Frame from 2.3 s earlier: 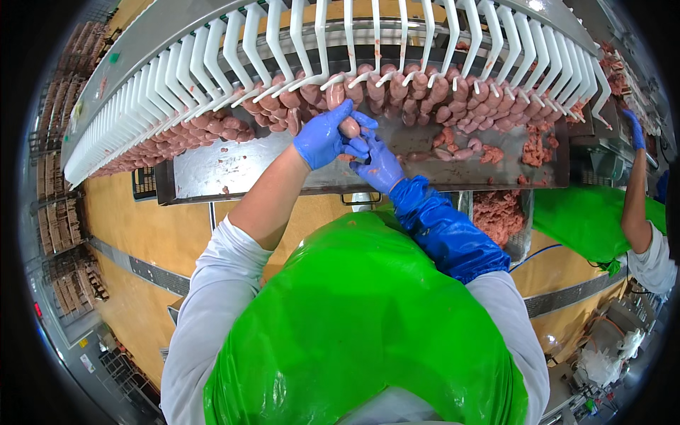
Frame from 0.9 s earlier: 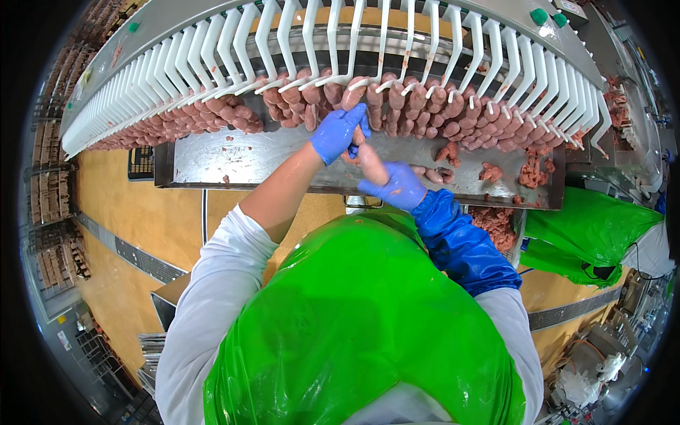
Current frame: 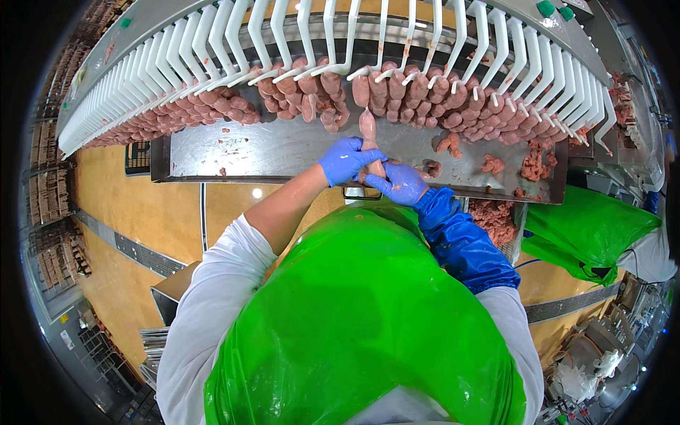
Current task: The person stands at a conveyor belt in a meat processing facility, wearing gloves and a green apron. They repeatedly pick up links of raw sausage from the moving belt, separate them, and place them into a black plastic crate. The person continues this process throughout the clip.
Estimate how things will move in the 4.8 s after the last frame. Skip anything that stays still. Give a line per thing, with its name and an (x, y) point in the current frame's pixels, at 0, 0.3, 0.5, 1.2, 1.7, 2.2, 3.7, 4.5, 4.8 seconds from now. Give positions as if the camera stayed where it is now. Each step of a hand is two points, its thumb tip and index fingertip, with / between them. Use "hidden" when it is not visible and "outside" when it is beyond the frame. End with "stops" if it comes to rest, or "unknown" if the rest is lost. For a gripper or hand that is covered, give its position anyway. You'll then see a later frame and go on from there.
string of raw sausage links: (371, 154) (366, 152) (364, 148) (369, 164) (377, 154) (374, 124) (375, 142) (342, 133) (335, 133)
left hand: (377, 152)/(381, 158) (366, 141)/(375, 153) (357, 128)/(361, 144) (342, 123)/(346, 118) (348, 122)/(353, 125) (375, 144)/(383, 141) (367, 151)/(360, 147) (303, 123)/(330, 131) (322, 136)/(337, 123)
right hand: (369, 180)/(371, 173) (370, 170)/(376, 159) (380, 169)/(370, 154) (425, 177)/(430, 165) (457, 188)/(462, 181) (376, 133)/(385, 107) (399, 162)/(394, 146) (385, 188)/(376, 170) (366, 168)/(354, 152)

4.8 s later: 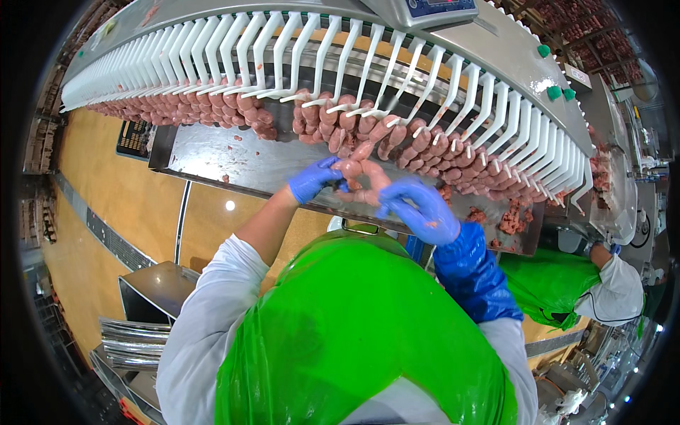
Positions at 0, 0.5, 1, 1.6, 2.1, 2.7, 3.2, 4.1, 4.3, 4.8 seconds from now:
string of raw sausage links: (361, 170) (375, 129) hidden hidden hidden hidden hidden hidden hidden hidden
long metal rod: hidden hidden hidden hidden (153, 340) (58, 296) (50, 174) (77, 144) (82, 129) (88, 119)
left hand: (345, 169)/(356, 160) (384, 152)/(376, 141) (299, 214)/(298, 201) (164, 346)/(160, 344) (164, 351)/(160, 344) (58, 291)/(56, 288) (61, 235)/(71, 228) (51, 163)/(56, 160) (57, 143)/(62, 141) (72, 122)/(77, 120)
right hand: (393, 207)/(384, 192) (381, 109)/(378, 96) (402, 209)/(399, 201) (262, 201)/(256, 195) (175, 227)/(174, 220) (90, 260)/(79, 251) (44, 159)/(47, 167) (85, 124)/(83, 126) (89, 121)/(90, 120) (93, 116)/(93, 115)

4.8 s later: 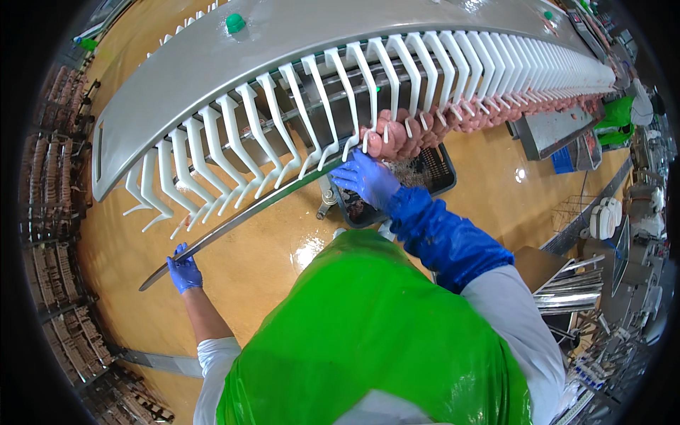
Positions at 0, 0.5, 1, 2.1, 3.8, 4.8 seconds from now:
long metal rod: (260, 205) (317, 156) (419, 133) hidden (502, 128) (514, 147)
large batch of looped sausages: (457, 119) (457, 119) (457, 119) (446, 124) (483, 130) (503, 135)
left hand: (166, 258)/(176, 247) (191, 209)/(199, 197) (292, 158)/(307, 148) (303, 151)/(312, 143) (315, 190)/(309, 182) (200, 222)/(216, 207)
right hand: (353, 162)/(342, 162) (352, 167)/(336, 171) (487, 167)/(475, 166) (505, 101)/(501, 95) (575, 103)/(565, 96) (603, 124)/(600, 121)

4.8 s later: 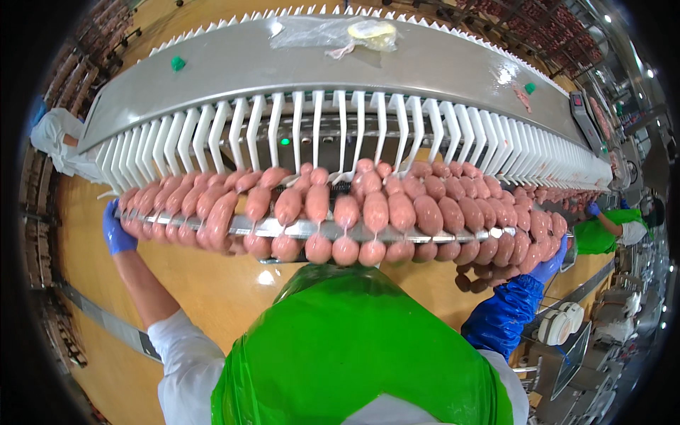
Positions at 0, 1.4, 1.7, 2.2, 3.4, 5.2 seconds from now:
long metal rod: (329, 231) (481, 77) (483, 80) (501, 76) stops
large batch of looped sausages: (340, 212) (489, 68) (490, 67) (485, 63) stops
clear plastic bag with casings: (340, 34) (340, 34) (340, 34) (340, 34) outside outside
left hand: (109, 206)/(120, 200) (265, 45)/(270, 49) (285, 59)/(282, 58) outside outside outside
right hand: (548, 222)/(544, 217) (565, 118)/(569, 113) (574, 122)/(571, 119) (590, 207)/(587, 201) (538, 266)/(531, 269) (514, 289)/(511, 293)

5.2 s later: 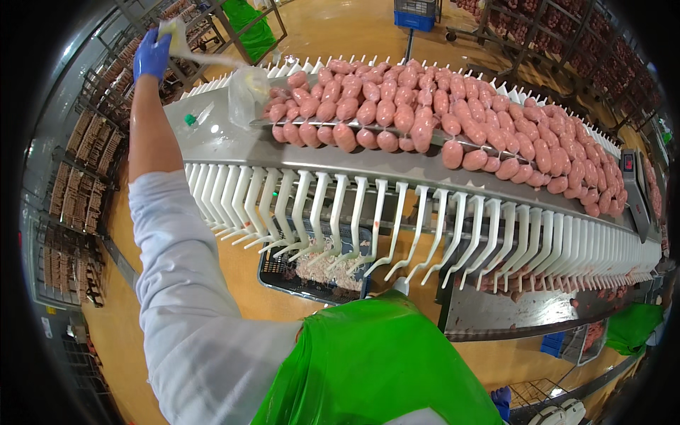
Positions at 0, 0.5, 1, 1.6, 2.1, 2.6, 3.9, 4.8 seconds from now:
clear plastic bag with casings: (218, 69) (223, 101) stops
burst sausage scrap: hidden hidden hidden (634, 280) (623, 260) (610, 281) hidden (568, 284)
string of raw sausage links: hidden hidden hidden (621, 279) (621, 279) (621, 279) (601, 303) (619, 295)
left hand: (171, 38)/(167, 35) (171, 106)/(172, 100) (448, 250)/(461, 230) (594, 313)/(595, 303) (618, 264)/(619, 260) (611, 286)/(612, 270) (615, 290)/(614, 287) (615, 306)/(612, 306)
right hand: (508, 382)/(503, 385) (517, 383)/(518, 381) (490, 404)/(490, 402) (557, 396)/(556, 393) (541, 417)/(538, 417) (552, 398)/(549, 398) (587, 327)/(583, 313) (619, 301)/(619, 293)

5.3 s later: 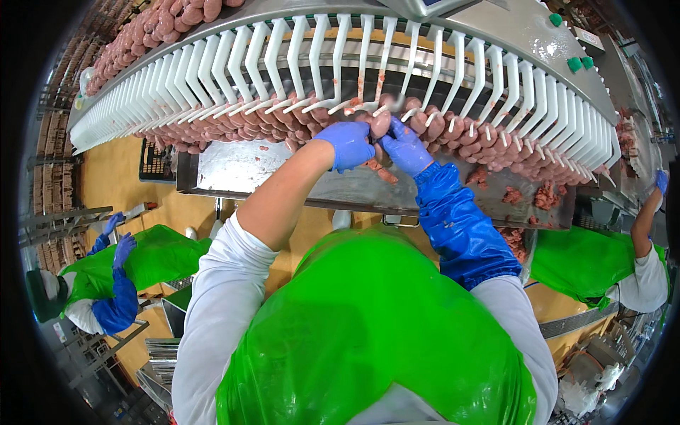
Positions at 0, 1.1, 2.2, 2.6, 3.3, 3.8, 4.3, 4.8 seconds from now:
string of raw sausage links: (380, 125) (379, 126) (508, 177) (465, 177) (510, 198) (465, 190) (473, 169) (473, 186)
left hand: (372, 147)/(363, 147) (368, 172)/(371, 144) (508, 218)/(503, 215) (492, 212)/(485, 222) (502, 207)/(496, 211) (448, 203)/(445, 223) (478, 202)/(463, 191) (472, 205)/(453, 197)
right hand: (379, 132)/(375, 125) (387, 140)/(390, 127) (504, 219)/(506, 212) (479, 172)/(481, 171) (528, 214)/(519, 212) (474, 153)/(467, 149) (472, 182)/(461, 171) (478, 181)/(462, 176)

